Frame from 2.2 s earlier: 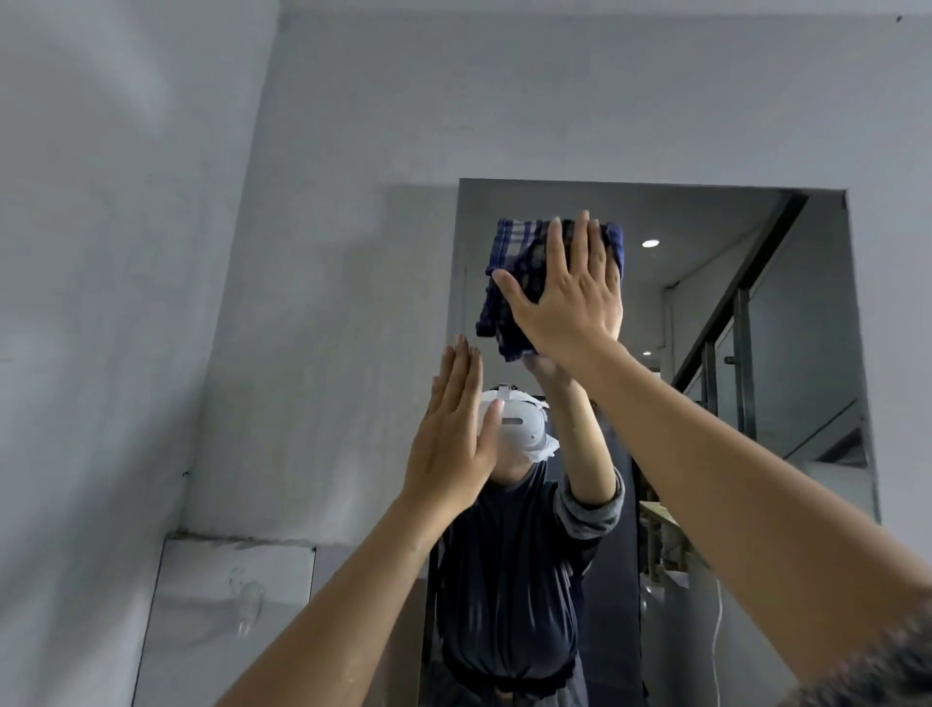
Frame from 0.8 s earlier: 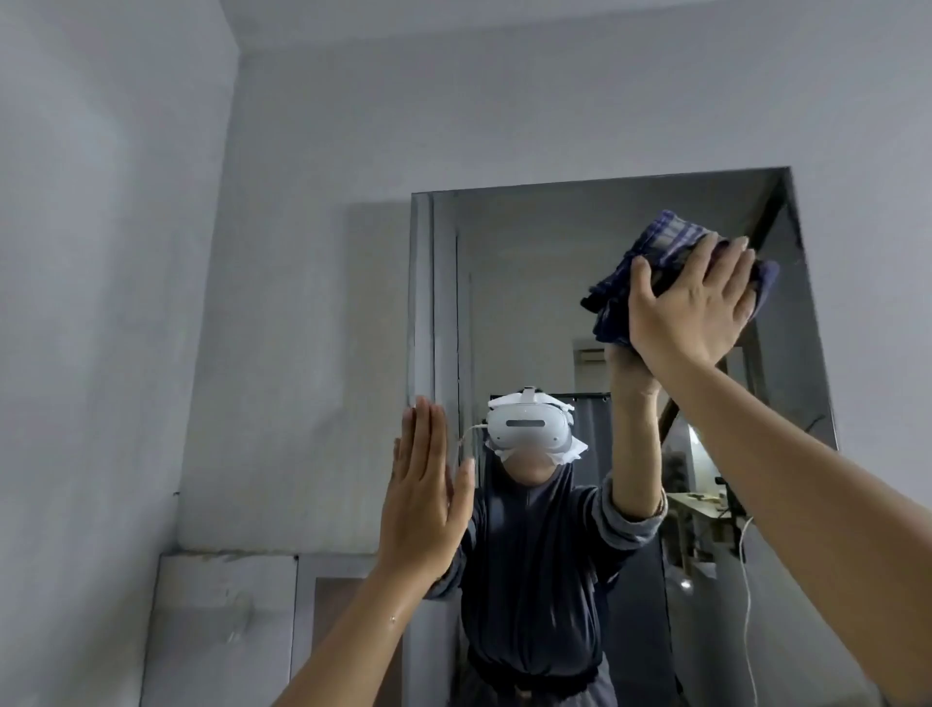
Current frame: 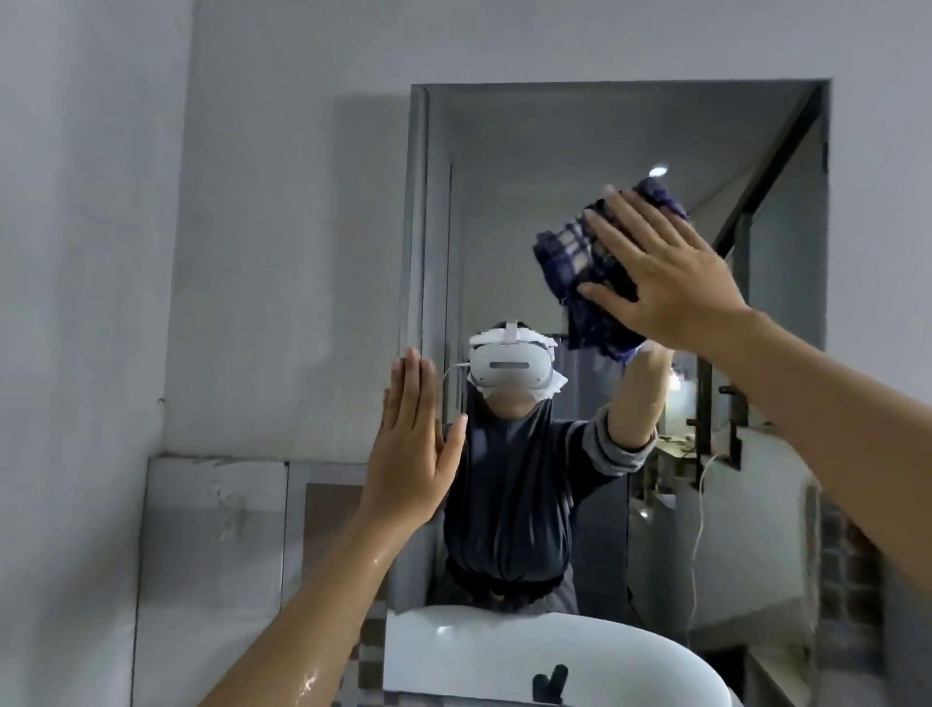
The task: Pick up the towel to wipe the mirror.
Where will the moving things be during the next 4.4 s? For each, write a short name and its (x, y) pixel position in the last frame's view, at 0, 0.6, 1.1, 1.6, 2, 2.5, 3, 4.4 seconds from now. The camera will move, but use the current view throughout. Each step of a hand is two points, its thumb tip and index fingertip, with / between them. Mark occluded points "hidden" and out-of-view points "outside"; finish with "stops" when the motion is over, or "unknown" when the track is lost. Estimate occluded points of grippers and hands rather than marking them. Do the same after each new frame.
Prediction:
blue plaid towel: (609, 267) (600, 330) (481, 377) (752, 422) (546, 409) (545, 431) (729, 511) (731, 573)
left hand: (461, 417)/(424, 357) (471, 474)/(420, 400) (468, 512)/(419, 434) (470, 527)/(414, 444) (458, 597)/(407, 509) (455, 608)/(405, 513) (459, 620)/(399, 531) (415, 493)/(407, 435)
right hand: (586, 281)/(599, 208) (577, 316)/(657, 292) (466, 416)/(447, 353) (727, 415)/(799, 377) (500, 409)/(572, 374) (532, 470)/(516, 403) (711, 499)/(792, 495) (716, 570)/(790, 549)

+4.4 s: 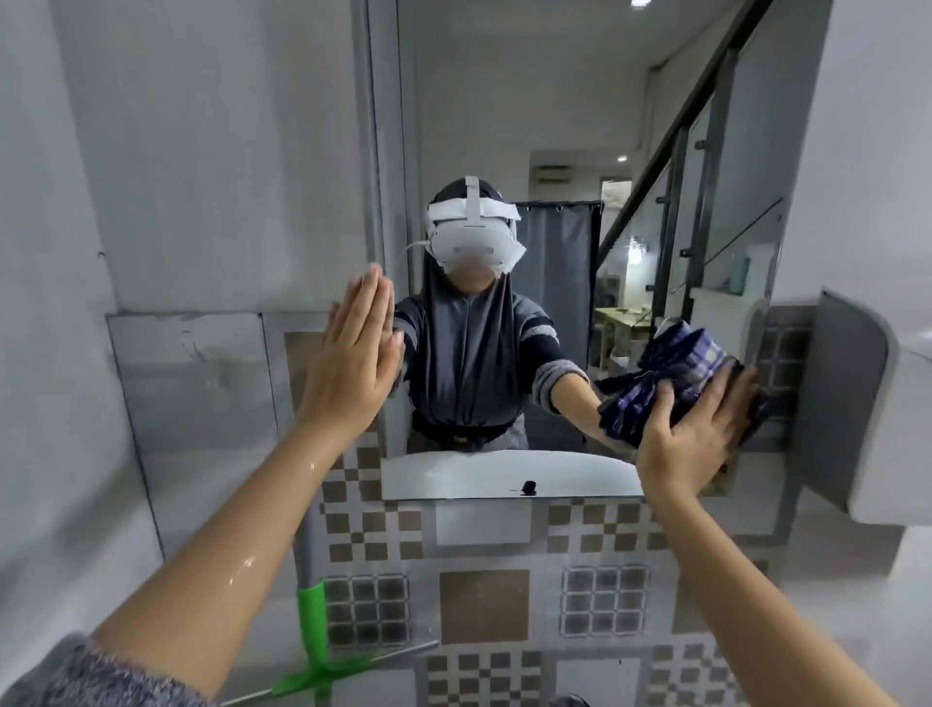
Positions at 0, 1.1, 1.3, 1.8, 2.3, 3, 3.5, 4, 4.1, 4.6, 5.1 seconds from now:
blue plaid towel: (680, 383) (666, 459) (645, 480) (481, 485) (432, 500) (430, 513) (388, 590) outside outside outside outside
left hand: (396, 335)/(382, 278) (394, 293)/(381, 238) (397, 293)/(382, 239) (399, 380)/(392, 326) (390, 502)/(387, 473) (389, 492)/(393, 484) (344, 520)/(355, 512) (334, 650)/(342, 637) outside/(353, 689) (440, 697)/(438, 635) outside/(373, 658)
right hand: (668, 381)/(732, 360) (642, 463)/(692, 422) (644, 470)/(699, 473) (446, 487)/(492, 451) (410, 515)/(421, 467) (402, 534)/(420, 471) (431, 565)/(442, 512) (461, 612)/(460, 600) (467, 607)/(457, 596) (512, 640)/(488, 638) (448, 632)/(428, 634)

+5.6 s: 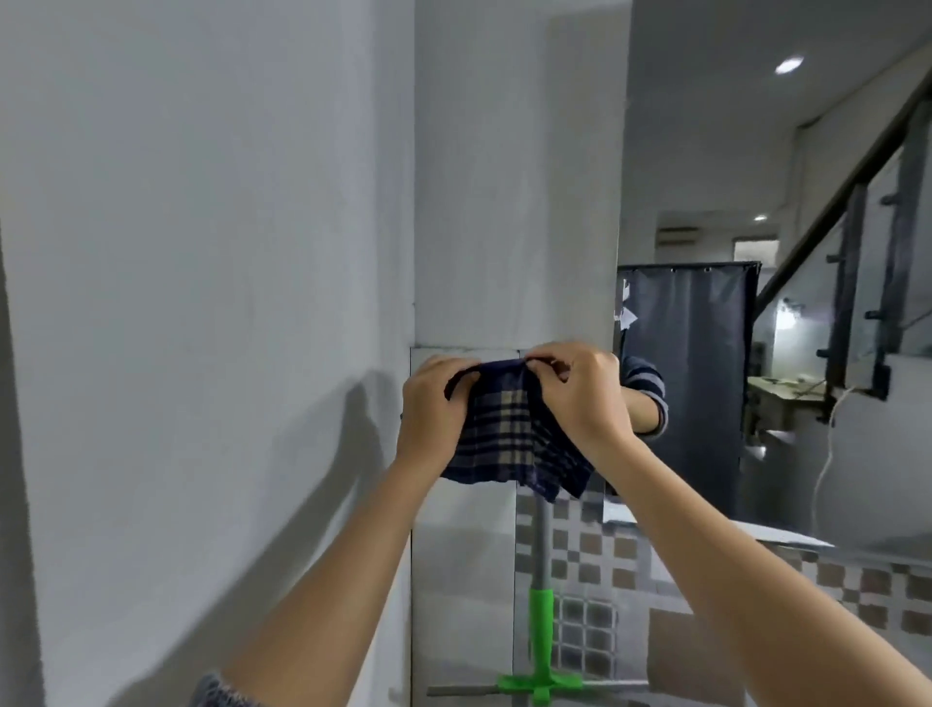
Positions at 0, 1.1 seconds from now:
blue plaid towel: (508, 426) (475, 416)
left hand: (467, 369)/(484, 359) (459, 384)/(466, 370)
right hand: (536, 358)/(524, 353) (480, 379)/(488, 359)

